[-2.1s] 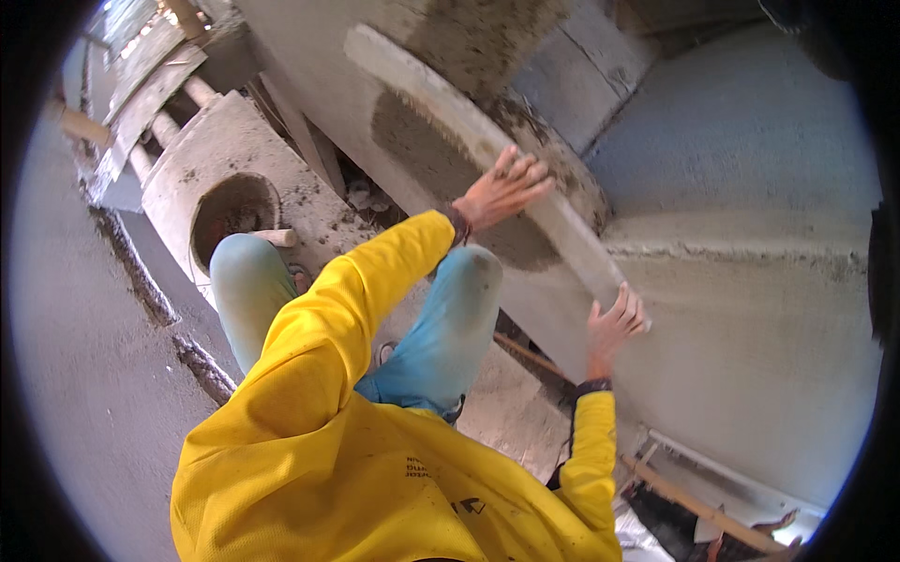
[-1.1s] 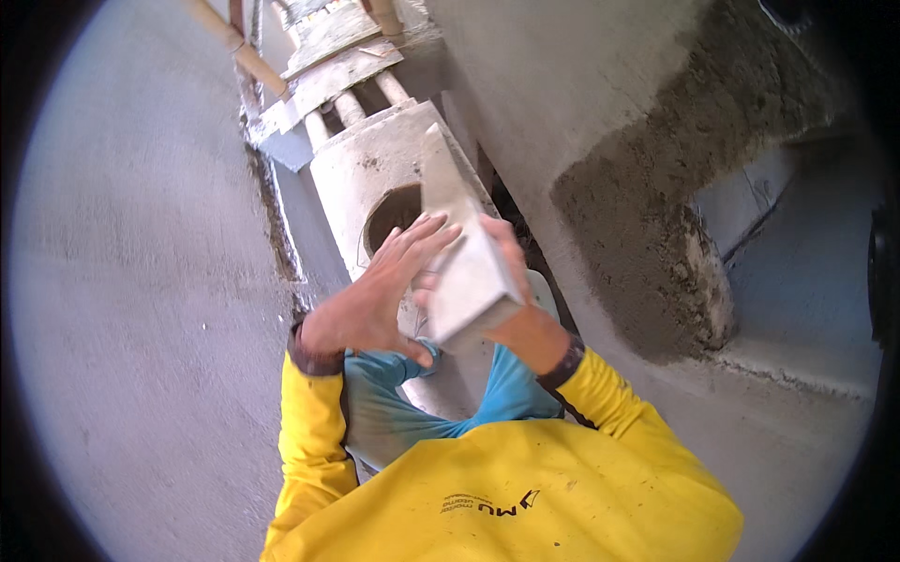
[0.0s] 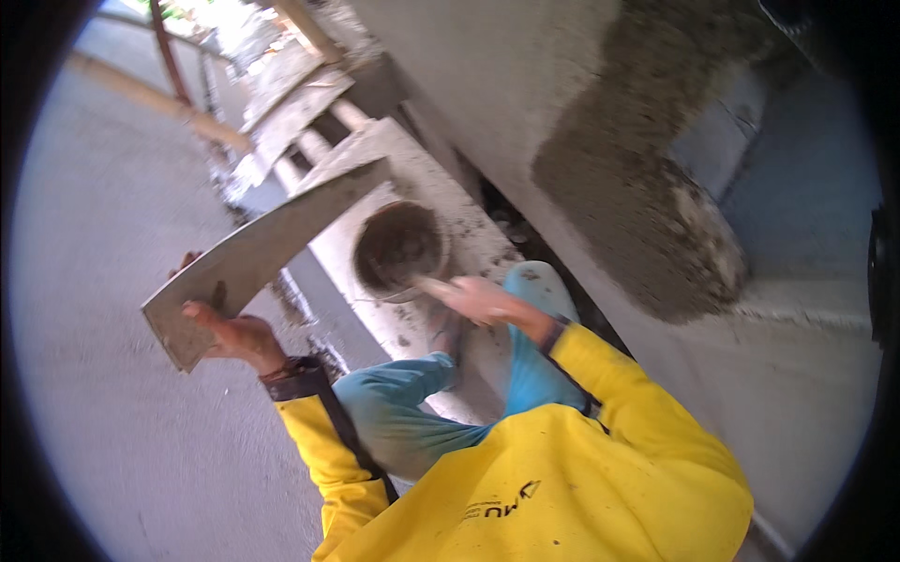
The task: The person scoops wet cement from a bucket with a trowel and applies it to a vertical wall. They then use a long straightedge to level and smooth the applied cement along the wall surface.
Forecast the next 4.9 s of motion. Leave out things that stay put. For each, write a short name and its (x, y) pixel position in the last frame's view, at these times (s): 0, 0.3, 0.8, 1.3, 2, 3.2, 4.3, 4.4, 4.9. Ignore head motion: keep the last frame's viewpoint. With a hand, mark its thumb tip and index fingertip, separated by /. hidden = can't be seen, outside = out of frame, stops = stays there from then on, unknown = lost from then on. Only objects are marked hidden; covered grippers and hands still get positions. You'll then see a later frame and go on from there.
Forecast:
long metal straightedge: (267, 246) (264, 274) (259, 288) (255, 287) (259, 288) (194, 225) (426, 50) (424, 50) (403, 51)
wooden-handled trowel: (422, 282) (436, 272) (396, 197) (327, 250) (444, 231) (333, 266) hidden hidden (679, 224)
left hand: (190, 302)/(173, 276) (175, 342)/(162, 306) (192, 359)/(165, 359) (176, 362)/(177, 355) (164, 410)/(158, 354) (35, 314)/(58, 225) outside outside (367, 50)/(351, 43)
right hand: (444, 302)/(435, 288) (458, 321)/(470, 286) (394, 198)/(398, 203) (358, 273)/(353, 267) (467, 286)/(472, 253) (392, 318)/(381, 302) (522, 309)/(537, 291) (525, 303)/(541, 287) (651, 246)/(638, 237)

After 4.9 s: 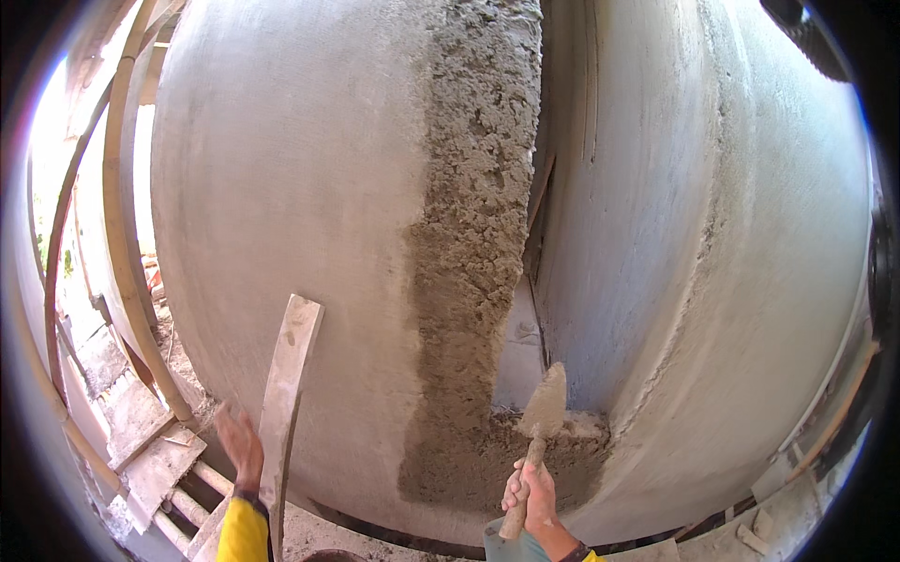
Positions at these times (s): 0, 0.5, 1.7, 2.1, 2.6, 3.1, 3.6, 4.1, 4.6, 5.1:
wooden-handled trowel: (536, 438) (462, 511) outside outside outside outside (384, 556) (362, 553) outside outside
round cement bucket: (333, 556) (333, 556) outside (373, 557) outside outside (378, 551) (363, 558) stops
left hand: (244, 413)/(227, 404) outside outside outside outside outside outside (312, 561)/outside (306, 561)/outside (306, 556)/outside
right hand: (530, 465)/(518, 468) (460, 546)/(460, 548) outside outside outside outside outside outside/(375, 552) outside outside

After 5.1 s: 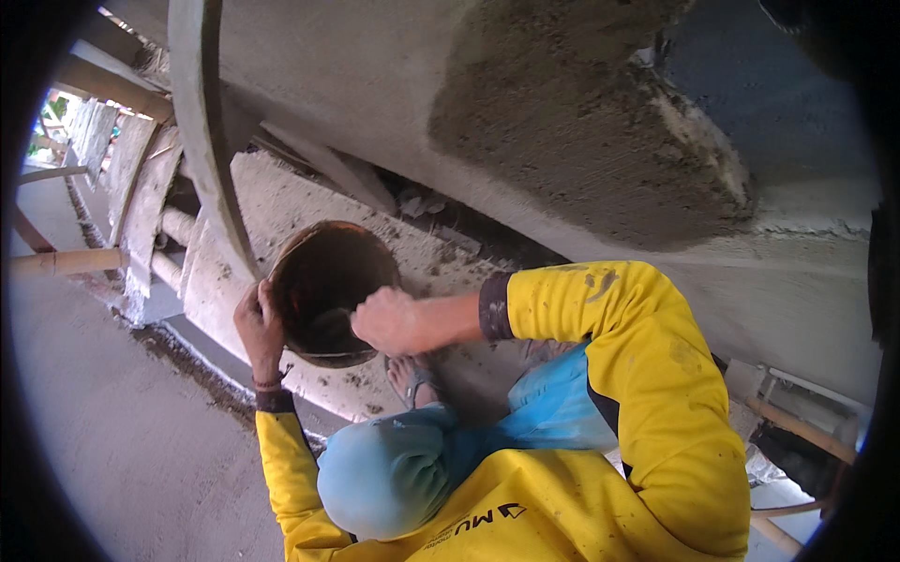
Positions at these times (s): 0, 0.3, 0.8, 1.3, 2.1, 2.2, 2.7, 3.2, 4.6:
wooden-handled trowel: (353, 322) (370, 269) (362, 289) (368, 256) (362, 301) (389, 313) (369, 284) (364, 247) (402, 237)
round cement bucket: (333, 292) (355, 288) (337, 282) (340, 286) (339, 284) (338, 286) (335, 284) (330, 286) (351, 294)
left hand: (263, 281)/(270, 290) (288, 271)/(291, 291) (266, 265)/(275, 280) (268, 275)/(278, 283) (274, 265)/(278, 275) (271, 263)/(276, 275) (269, 267)/(274, 282) (264, 267)/(271, 278) (286, 280)/(295, 289)
right hand: (378, 329)/(376, 319) (397, 297)/(389, 285) (379, 303)/(378, 286) (386, 272)/(390, 263) (384, 318)/(387, 298) (404, 316)/(404, 299) (391, 294)/(392, 283) (398, 248)/(392, 237) (436, 224)/(415, 214)

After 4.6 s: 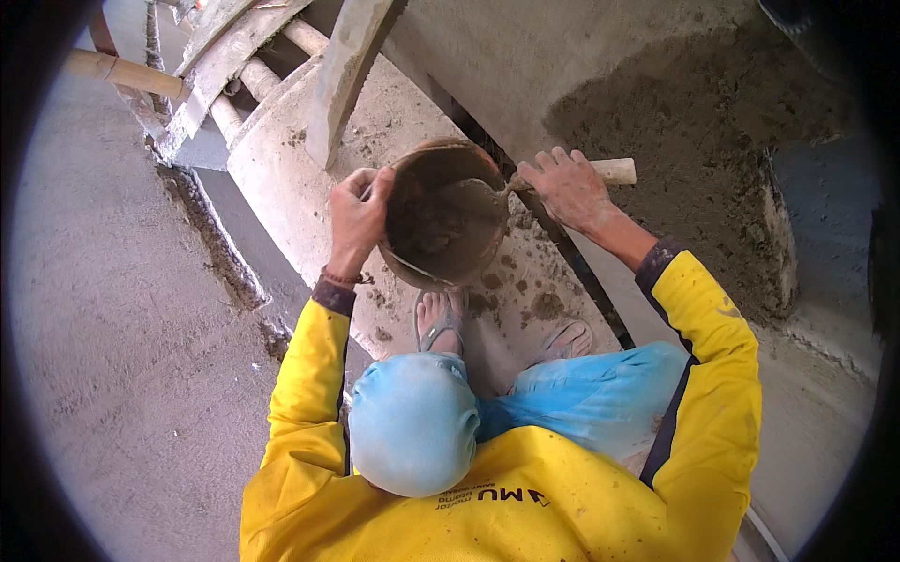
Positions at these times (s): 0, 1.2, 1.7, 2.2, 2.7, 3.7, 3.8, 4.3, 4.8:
wooden-handled trowel: (509, 185) (555, 200) (815, 140) (788, 151) (541, 201) (554, 198) (606, 179) (829, 97) hidden
round cement bucket: (443, 214) (442, 198) (450, 200) (453, 202) (439, 205) (443, 201) (444, 198) (447, 201) (453, 196)
left hand: (386, 169)/(384, 183) (368, 153)/(375, 173) (382, 142)/(382, 171) (384, 151)/(386, 175) (396, 132)/(389, 149) (373, 141)/(374, 162) (373, 138)/(374, 163) (386, 139)/(382, 166) (393, 135)/(392, 154)
right hand: (545, 189)/(531, 171) (553, 223)/(564, 193) (793, 165)/(762, 144) (771, 167)/(748, 170) (568, 200)/(563, 183) (549, 216)/(560, 184) (598, 192)/(607, 164) (837, 123)/(798, 92) (839, 113)/(812, 113)

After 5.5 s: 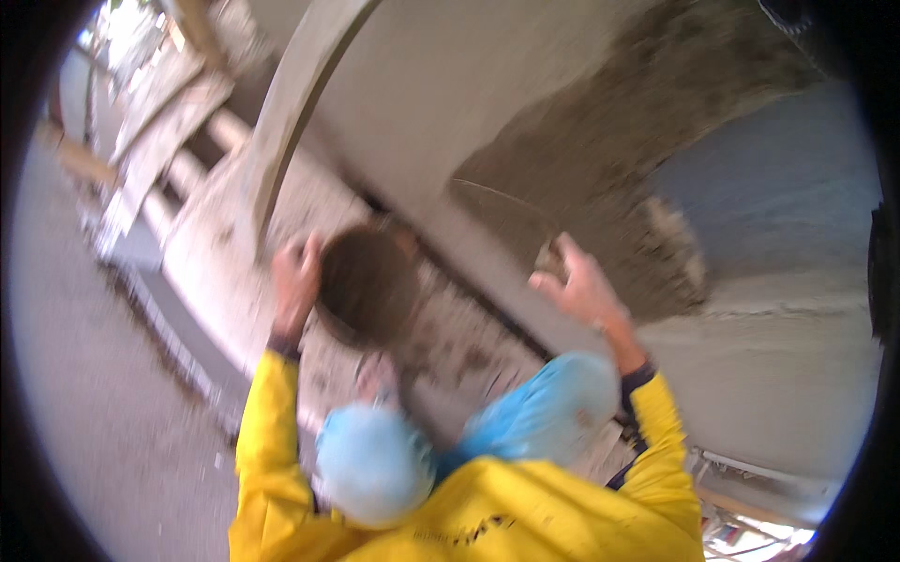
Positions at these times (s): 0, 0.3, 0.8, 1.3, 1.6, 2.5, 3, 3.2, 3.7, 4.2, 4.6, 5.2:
wooden-handled trowel: (546, 232) (428, 255) (407, 281) (408, 304) (432, 290) (714, 225) (686, 125) (679, 168) (705, 107) (737, 114) (802, 103) (727, 105)
left hand: (314, 236)/(310, 257) (327, 239)/(321, 257) (317, 244)/(315, 259) (306, 245)/(305, 265) (293, 246)/(298, 265) (303, 235)/(305, 258) (326, 223)/(323, 242) (326, 222)/(324, 240) (333, 223)/(328, 240) (326, 225)/(324, 242) stops
right hand: (535, 280)/(564, 234) (446, 274)/(448, 260) (421, 307)/(420, 290) (420, 321)/(423, 298) (448, 310)/(454, 285) (724, 256)/(720, 239) (675, 145)/(694, 144) (672, 190)/(694, 185) (705, 123)/(723, 123) (738, 150)/(758, 146) (793, 135)/(813, 135) (724, 154)/(742, 149)

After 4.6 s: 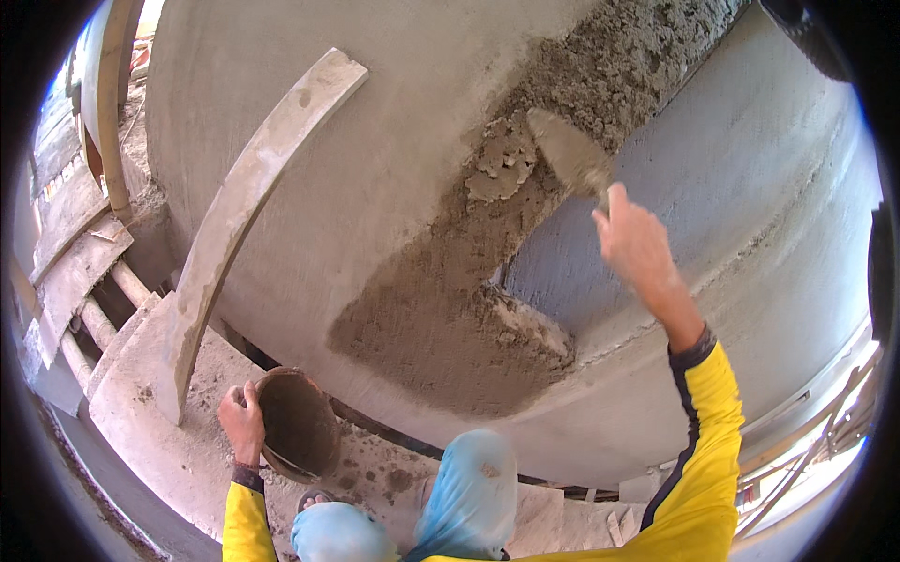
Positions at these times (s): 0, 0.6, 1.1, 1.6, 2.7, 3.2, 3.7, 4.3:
wooden-handled trowel: (598, 187) (539, 216) (570, 206) (481, 266) (347, 397) (337, 418) (525, 275) (631, 137)
left hand: (247, 382)/(247, 399) (245, 378)/(244, 393) (248, 377)/(246, 390) (236, 383)/(232, 400) (215, 388)/(220, 405) (212, 392)/(216, 400) (224, 384)/(226, 402) (250, 374)/(248, 389)
right hand: (593, 215)/(610, 205) (543, 254)/(557, 243) (572, 238)/(587, 223) (497, 306)/(500, 285) (365, 406)/(359, 383) (394, 393)/(356, 352) (531, 304)/(541, 280) (637, 174)/(627, 150)

